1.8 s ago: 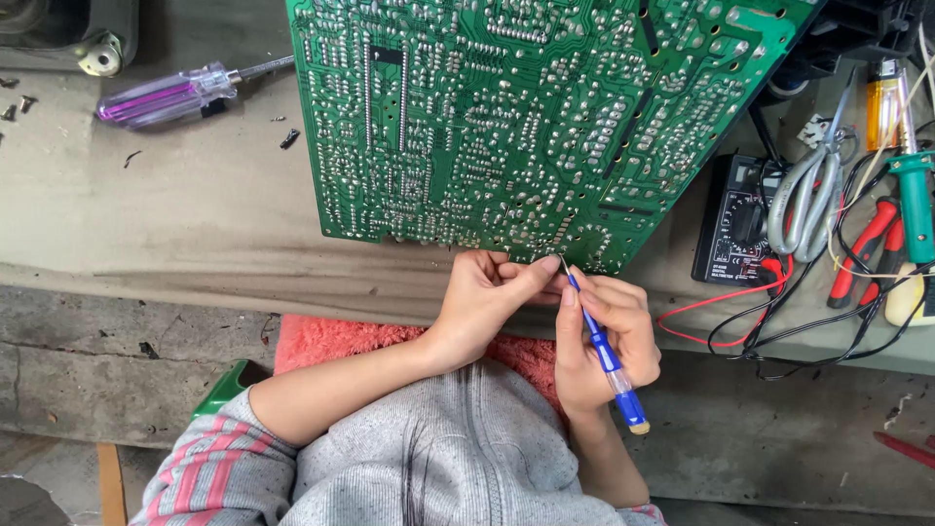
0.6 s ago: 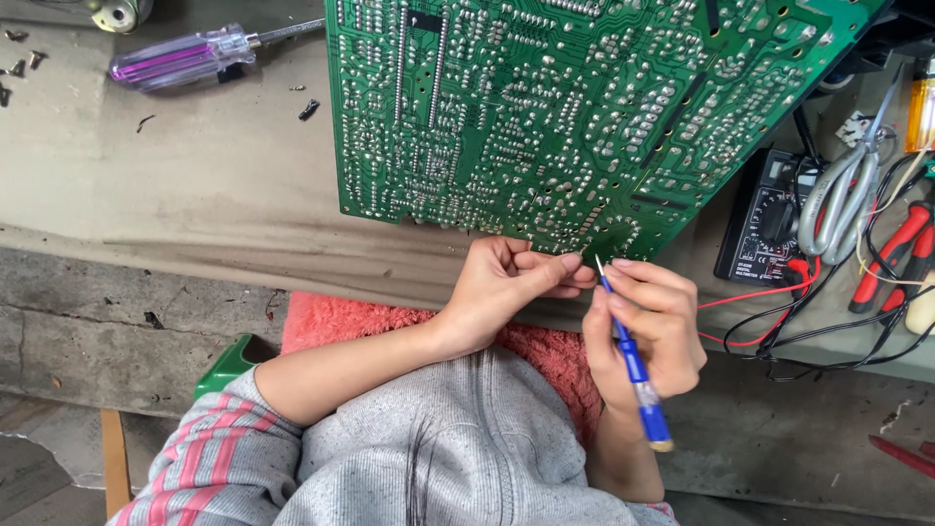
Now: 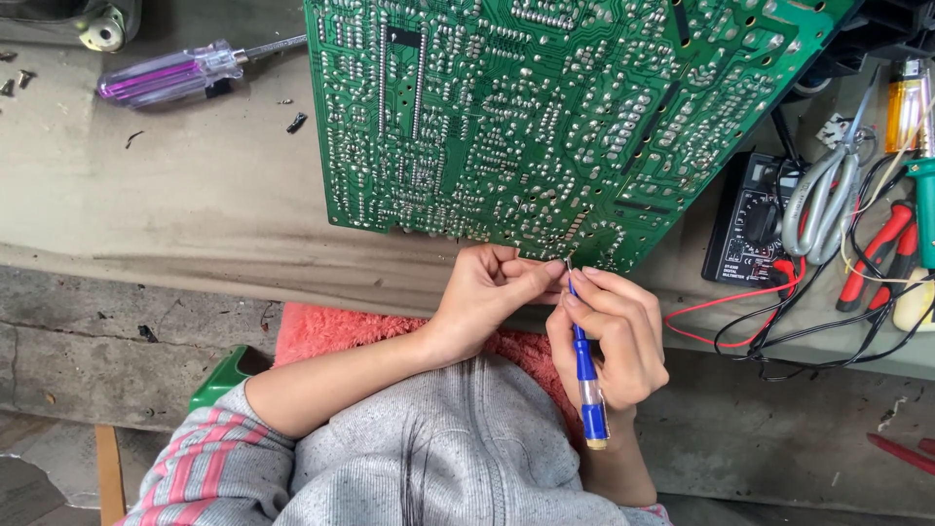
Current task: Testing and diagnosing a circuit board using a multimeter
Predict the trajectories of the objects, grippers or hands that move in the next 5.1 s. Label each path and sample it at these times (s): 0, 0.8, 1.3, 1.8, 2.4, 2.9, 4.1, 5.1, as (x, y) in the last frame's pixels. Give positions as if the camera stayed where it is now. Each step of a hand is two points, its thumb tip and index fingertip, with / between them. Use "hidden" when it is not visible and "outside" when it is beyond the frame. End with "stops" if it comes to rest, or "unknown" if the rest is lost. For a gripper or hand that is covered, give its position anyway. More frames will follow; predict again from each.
blue tester screwdriver: (586, 371) (552, 365) (593, 373) (569, 357) (649, 294) (651, 327) (660, 340) (648, 337)
left hand: (558, 267)/(558, 272) (556, 262)/(552, 270) (556, 263)/(548, 268) (554, 266)/(542, 268) (559, 263)/(567, 273) (561, 260)/(554, 268) (566, 257)/(555, 271) (567, 260)/(539, 279)
right hand: (569, 282)/(562, 298) (563, 278)/(553, 289) (580, 281)/(575, 296) (566, 273)/(553, 283) (573, 253)/(577, 257) (576, 263)/(589, 281) (589, 277)/(602, 289) (579, 271)/(591, 280)

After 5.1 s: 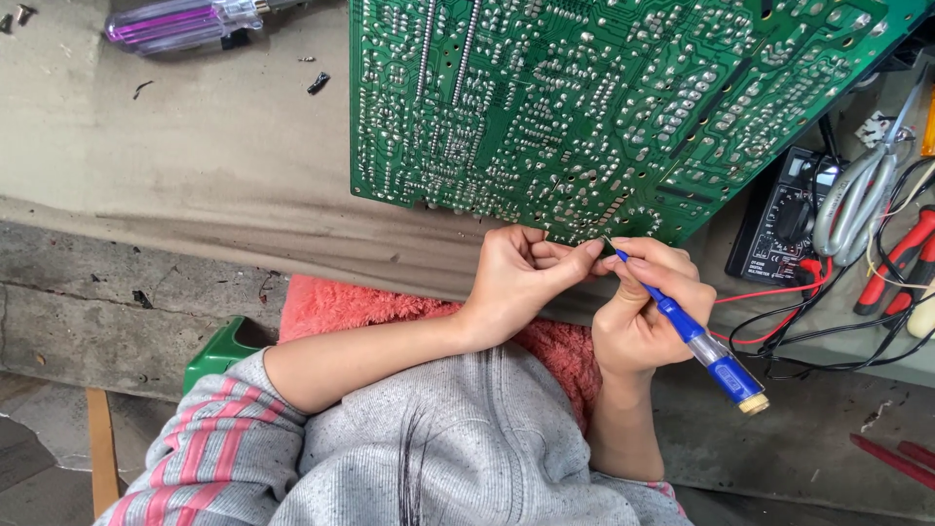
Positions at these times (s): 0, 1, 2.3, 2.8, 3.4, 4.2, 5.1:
blue tester screwdriver: (692, 332) (707, 357) (657, 351) (637, 347) (660, 343) (692, 345) (695, 336)
left hand: (603, 248)/(571, 265) (586, 268)/(602, 254) (596, 256)/(601, 250) (599, 249)/(602, 248) (594, 247)/(593, 246) (590, 252)/(590, 253) (557, 232)/(588, 226)
right hand: (623, 259)/(633, 270) (646, 286)/(662, 297) (618, 268)/(631, 277) (611, 263)/(618, 272) (620, 260)/(632, 272) (637, 272)/(649, 280) (632, 268)/(646, 279)

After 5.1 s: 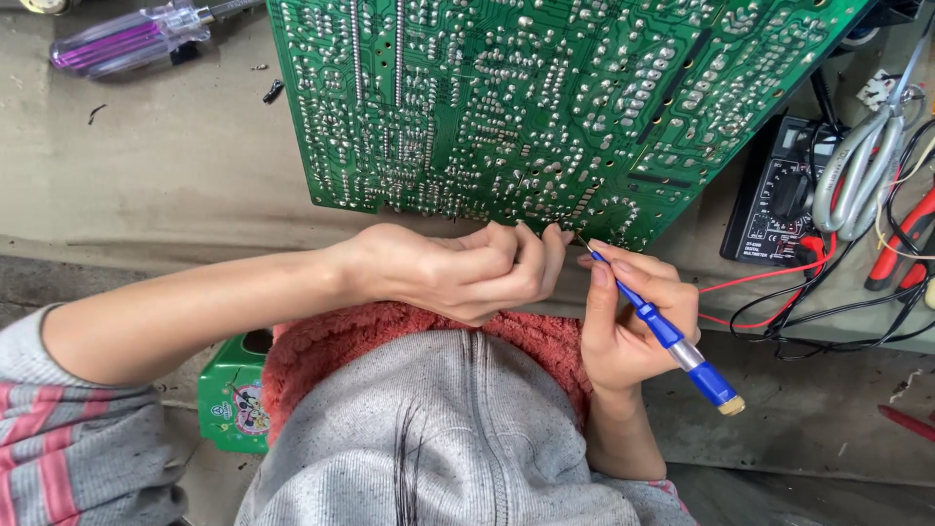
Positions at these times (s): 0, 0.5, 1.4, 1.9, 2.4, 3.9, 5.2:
blue tester screwdriver: (665, 332) (605, 350) (639, 344) (578, 353) (626, 350) (710, 301) (778, 319)
left hand: (504, 231)/(538, 223) (519, 231)/(537, 229) (523, 230)/(553, 222) (516, 236)/(546, 232) (515, 235)/(544, 226) (521, 264)/(567, 243) (492, 267)/(539, 250)
right hand: (596, 262)/(613, 273) (579, 257)/(586, 273) (591, 261)/(606, 273) (572, 263)/(572, 273) (584, 266)/(598, 277) (614, 256)/(632, 258) (683, 258)/(697, 259)

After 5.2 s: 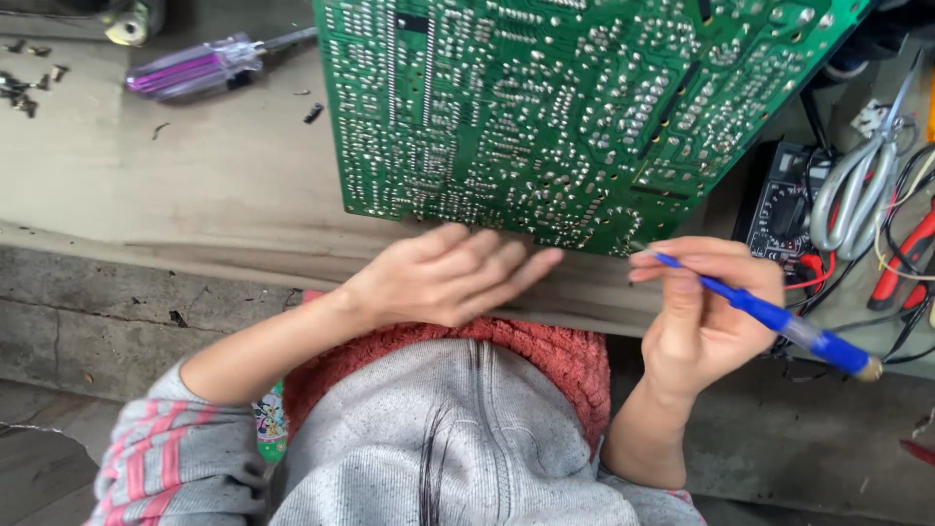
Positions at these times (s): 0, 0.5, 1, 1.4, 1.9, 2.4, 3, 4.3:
blue tester screwdriver: (771, 317) (676, 299) (635, 292) (658, 305) (647, 331) (827, 379) outside outside
large green circuit board: (567, 64) (586, 71) (580, 72) (576, 58) (570, 66) (566, 78) (565, 62) (565, 62)
black multimeter: (783, 209) (783, 209) (783, 209) (783, 209) (783, 209) (783, 209) (783, 209) (708, 225)
gray-handled scissors: (856, 187) (856, 187) (856, 187) (856, 187) (856, 187) (856, 187) (856, 187) outside
left hand: (511, 269)/(553, 254) (313, 137)/(347, 107) (300, 142)/(291, 196) (316, 141)/(325, 151) (308, 84)/outside outside (737, 354)/(775, 348) (688, 321)/(752, 313)
right hand: (684, 261)/(697, 263) (723, 218)/(715, 185) (704, 215)/(701, 186) (722, 209)/(700, 197) (660, 203)/(755, 163) (831, 289)/outside outside outside

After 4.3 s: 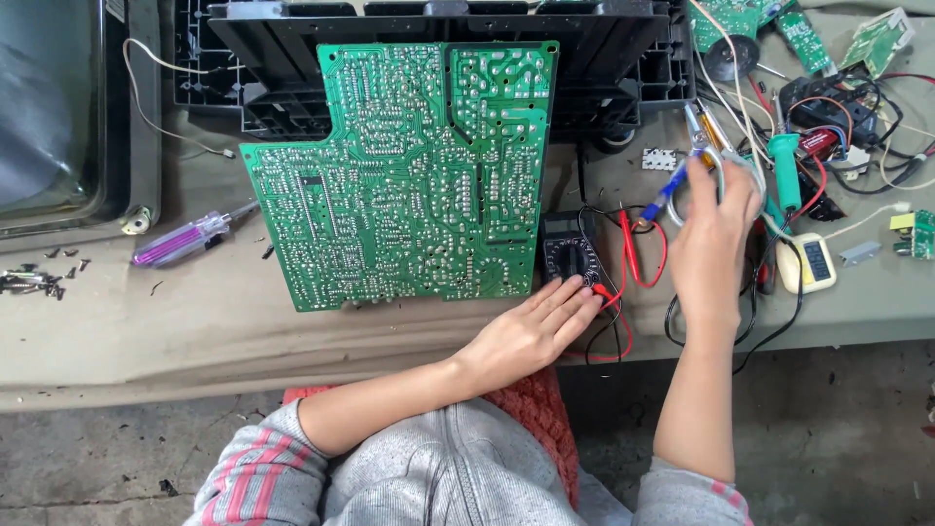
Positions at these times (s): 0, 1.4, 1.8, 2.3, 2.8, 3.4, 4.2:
red multimeter probe: (628, 240) (628, 240) (628, 240) (630, 244) (767, 336) (549, 369) (244, 339)
gray-handled scissors: (713, 172) (695, 188) stops
left hand: (563, 322)/(597, 301) (567, 310)/(581, 299) (567, 307)/(580, 296) (567, 307)/(580, 296) (557, 310)/(578, 297) (577, 388)/(594, 315) (233, 325)/(296, 366)
right hand: (704, 210)/(693, 162) (643, 280)/(642, 288) (601, 292)/(611, 297) (622, 268)/(646, 254) (754, 347)/(768, 332) (556, 398)/(556, 390) (617, 221)/(613, 208)

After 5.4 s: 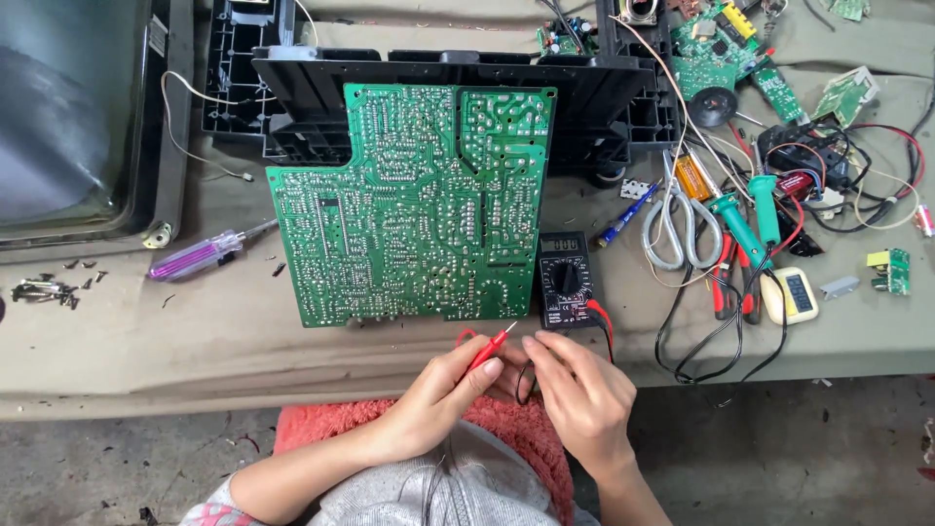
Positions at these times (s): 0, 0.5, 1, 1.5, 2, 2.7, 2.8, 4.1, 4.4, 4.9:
red multimeter probe: (486, 352) (452, 367) (378, 420) (256, 352) (259, 382) (328, 322) (331, 323) (340, 321) stops
black multimeter probe: (532, 359) (599, 355) (677, 356) (597, 391) (433, 329) (404, 338) (398, 339) (386, 336) stops
left hand: (496, 364)/(530, 363) (462, 384)/(471, 408) (388, 438)/(418, 458) (255, 401)/(251, 381) (268, 401)/(296, 382) (339, 347)/(352, 323) (345, 348)/(355, 326) (357, 346)/(361, 326) stops
right hand: (540, 351)/(528, 341) (653, 330)/(658, 326) (706, 331)/(687, 328) (598, 379)/(617, 372) (450, 319)/(471, 324) (403, 308)/(422, 330) (399, 310)/(416, 332) (387, 306)/(400, 327) stops

